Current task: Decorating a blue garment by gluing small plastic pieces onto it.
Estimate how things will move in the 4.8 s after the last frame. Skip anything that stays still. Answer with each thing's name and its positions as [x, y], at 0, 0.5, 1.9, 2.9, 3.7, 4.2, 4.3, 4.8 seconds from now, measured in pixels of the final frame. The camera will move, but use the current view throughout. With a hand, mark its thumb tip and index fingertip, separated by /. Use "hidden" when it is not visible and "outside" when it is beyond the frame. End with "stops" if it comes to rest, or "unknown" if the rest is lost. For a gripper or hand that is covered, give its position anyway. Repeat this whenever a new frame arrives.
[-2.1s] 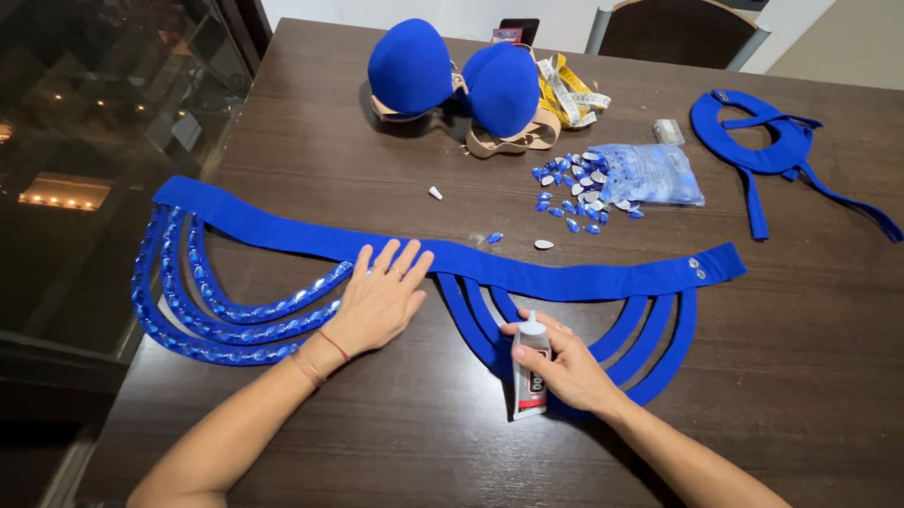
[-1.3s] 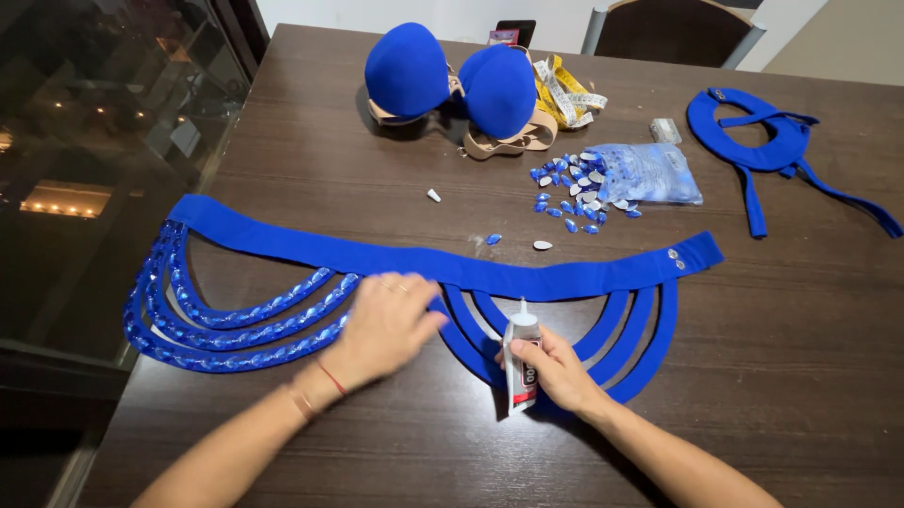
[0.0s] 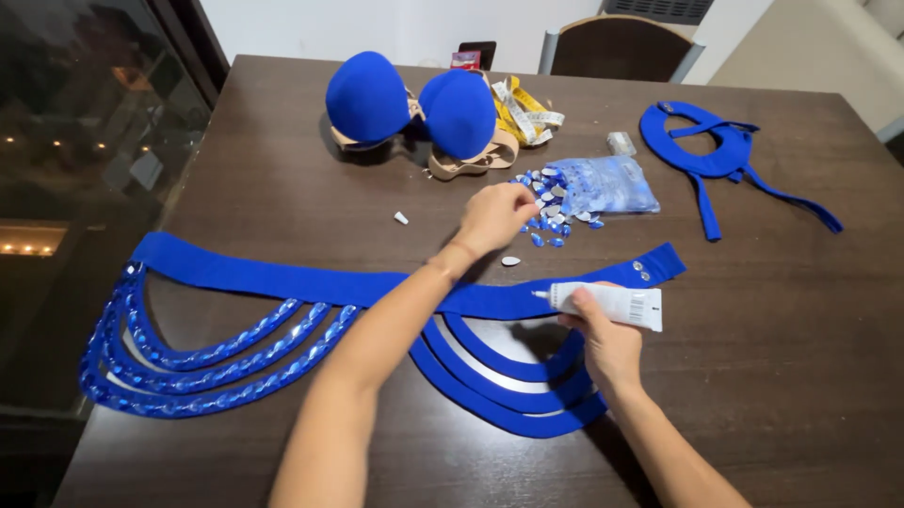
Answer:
blue fabric belt with looped straps: [403, 292] [403, 292] [356, 278] stops
B-7000 glue tube: [605, 302] [600, 294] [558, 268] [555, 254] [542, 260] [537, 264] [539, 266] [583, 261]
left hand: [539, 207]/[533, 204] [556, 215]/[547, 206] [412, 287]/[403, 287] [493, 289]/[490, 279] [493, 281]/[489, 273] [498, 282]/[492, 268] [498, 286]/[493, 270] [483, 283]/[483, 268]
right hand: [575, 290]/[588, 288] [611, 284]/[591, 283] [552, 255]/[552, 259] [544, 245]/[538, 250] [533, 251]/[522, 252] [524, 255]/[518, 253] [525, 255]/[521, 254] [598, 247]/[580, 239]

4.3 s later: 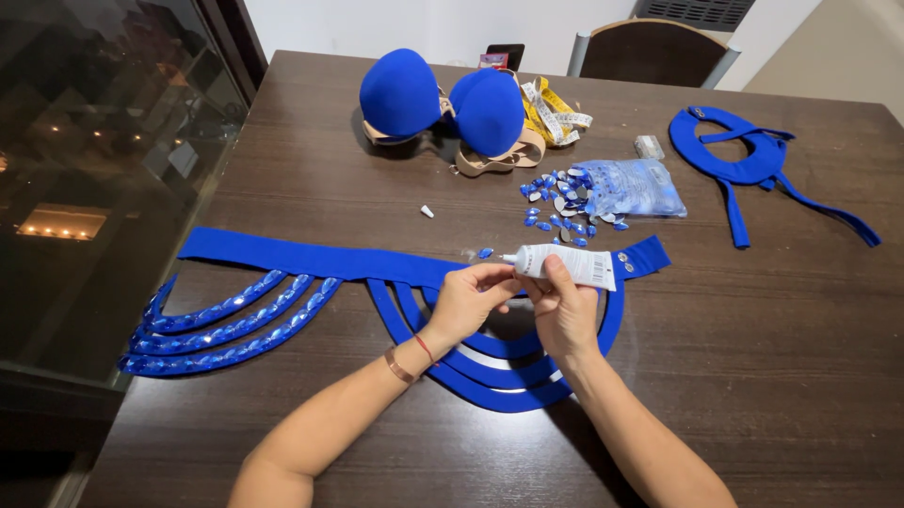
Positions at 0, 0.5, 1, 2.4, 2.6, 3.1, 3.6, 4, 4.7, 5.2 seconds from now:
B-7000 glue tube: [565, 265] [610, 263] [594, 289] [586, 301] [586, 301] [592, 300] [599, 292] [596, 270] [661, 316] [661, 316]
blue teardrop rhinestone: [510, 274] [506, 277] [508, 280] [509, 280] [509, 281] [506, 279] [506, 278] [506, 277] [536, 303] [548, 306]
left hand: [523, 284]/[518, 268] [509, 280]/[509, 265] [507, 284]/[509, 269] [509, 284]/[510, 268] [508, 285]/[509, 269] [507, 285]/[509, 269] [506, 281]/[509, 265] [506, 281]/[507, 266] [538, 306]/[539, 292] [548, 312]/[553, 301]
right hand: [552, 254]/[548, 253] [627, 249]/[608, 241] [550, 285]/[572, 274] [543, 287]/[567, 285] [541, 289]/[564, 288] [550, 283]/[571, 281] [556, 275]/[576, 274] [570, 274]/[593, 234] [647, 309]/[689, 274] [547, 307]/[567, 310]

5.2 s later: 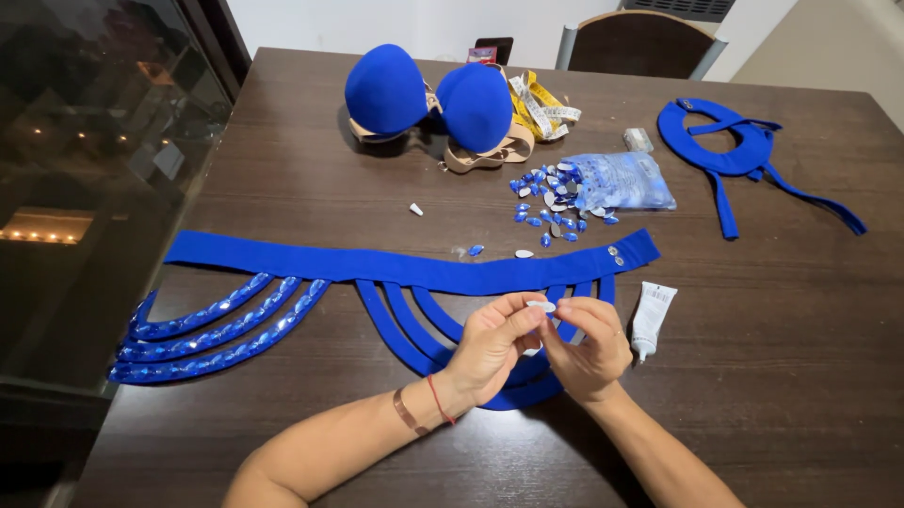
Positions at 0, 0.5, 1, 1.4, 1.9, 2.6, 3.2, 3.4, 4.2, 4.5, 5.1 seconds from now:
blue teardrop rhinestone: [540, 305] [543, 299] [553, 289] [566, 296] [559, 295] stops
left hand: [540, 311]/[545, 299] [534, 305]/[538, 298] [544, 305]/[546, 285] [545, 353]/[550, 340] [540, 356]/[543, 348] [540, 357]/[540, 351] [540, 357]/[539, 353] [540, 357]/[538, 353] [542, 351]/[540, 350] [544, 348]/[536, 348] [484, 256]/[477, 240]
right hand: [538, 307]/[559, 309] [533, 300]/[550, 298] [544, 288]/[566, 280] [571, 299]/[581, 276] [560, 311]/[564, 290] [558, 307]/[560, 288] [559, 298]/[559, 290] [556, 298]/[558, 292] [553, 340]/[553, 282] [551, 426]/[566, 445] [629, 315]/[677, 308]

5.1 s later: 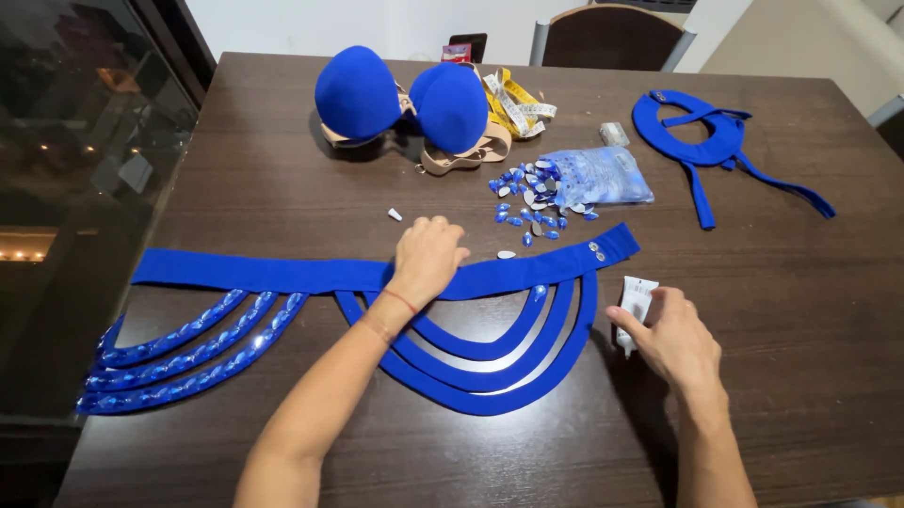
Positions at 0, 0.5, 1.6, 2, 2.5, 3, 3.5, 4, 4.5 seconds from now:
B-7000 glue tube: [633, 309] [642, 305] [546, 286] [549, 288] [588, 316] [586, 324] [587, 330] stops
blue teardrop rhinestone: [506, 254] [510, 255] hidden hidden [500, 301] stops
left hand: [465, 256]/[458, 240] [509, 257]/[506, 251] [498, 303]/[501, 289] [504, 307]/[506, 292] [499, 305]/[505, 290] stops
right hand: [612, 308]/[658, 298] [623, 315]/[669, 291] [528, 284]/[521, 276] [530, 285]/[527, 276] [530, 310]/[551, 298] [531, 309]/[549, 301] [525, 313]/[542, 308] [526, 308]/[538, 301] [530, 308]/[538, 300]

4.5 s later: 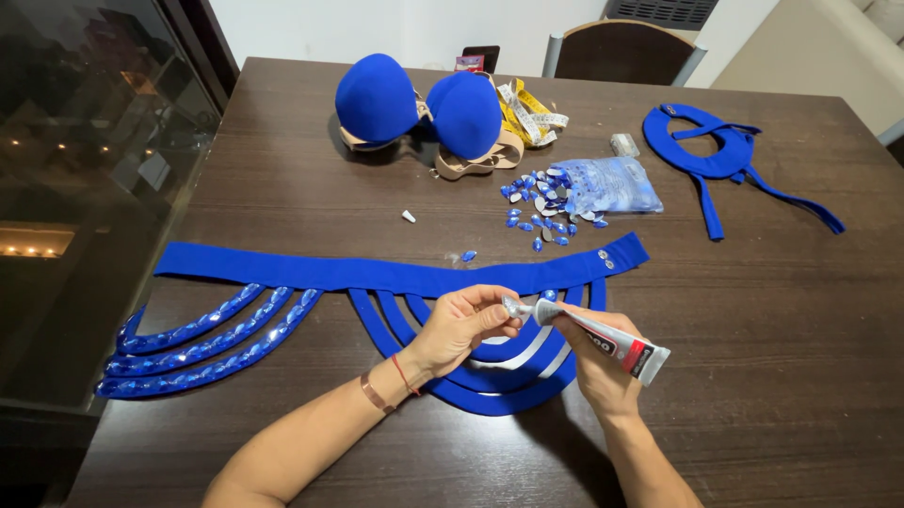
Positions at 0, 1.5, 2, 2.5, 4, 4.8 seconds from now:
B-7000 glue tube: [603, 336] [603, 374] [594, 375] [602, 374] stops
blue teardrop rhinestone: [511, 305] [514, 308] [517, 314] hidden [571, 375] [578, 295]
left hand: [508, 308]/[517, 295] [510, 312]/[518, 301] [516, 321]/[523, 311] [519, 344]/[519, 332] [550, 391]/[545, 391] [544, 372]/[536, 355]
right hand: [540, 315]/[549, 307] [592, 403]/[609, 361] [575, 406]/[589, 349] [492, 327]/[490, 309] [540, 409]/[560, 386] [576, 309]/[582, 291]

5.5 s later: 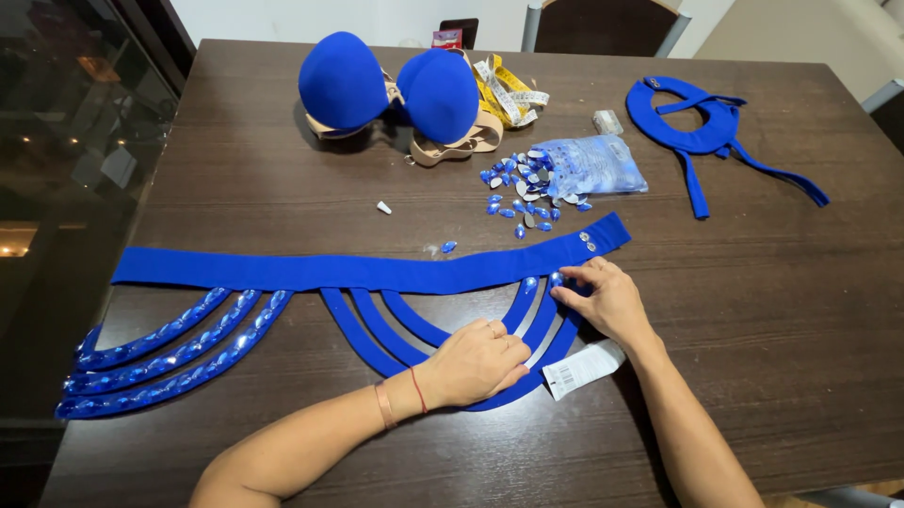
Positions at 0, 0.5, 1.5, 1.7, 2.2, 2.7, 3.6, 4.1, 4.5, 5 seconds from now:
B-7000 glue tube: [585, 367] [585, 367] [585, 367] [583, 378] [589, 374] [618, 337] [623, 288] [619, 300] [664, 311] [669, 343]
blue teardrop rhinestone: [528, 220] [528, 220] [528, 220] [528, 220] [528, 220] [538, 245] [557, 294] [561, 310] [555, 297] [561, 300]
left hand: [528, 368]/[514, 359] [528, 369]/[514, 360] [521, 350]/[515, 343] [470, 277]/[458, 260] [447, 245]/[447, 243] [534, 212]/[535, 216] [554, 298]/[555, 288] [570, 323]/[566, 302] [551, 300]/[540, 279] [549, 303]/[537, 281]
right hand: [554, 293]/[560, 273] [565, 281]/[567, 267] [602, 368]/[593, 325] [602, 390]/[584, 352] [604, 389]/[589, 354] [609, 364]/[616, 314] [604, 281]/[581, 274] [602, 292]/[585, 290] [611, 300]/[622, 277] [599, 309]/[604, 296]

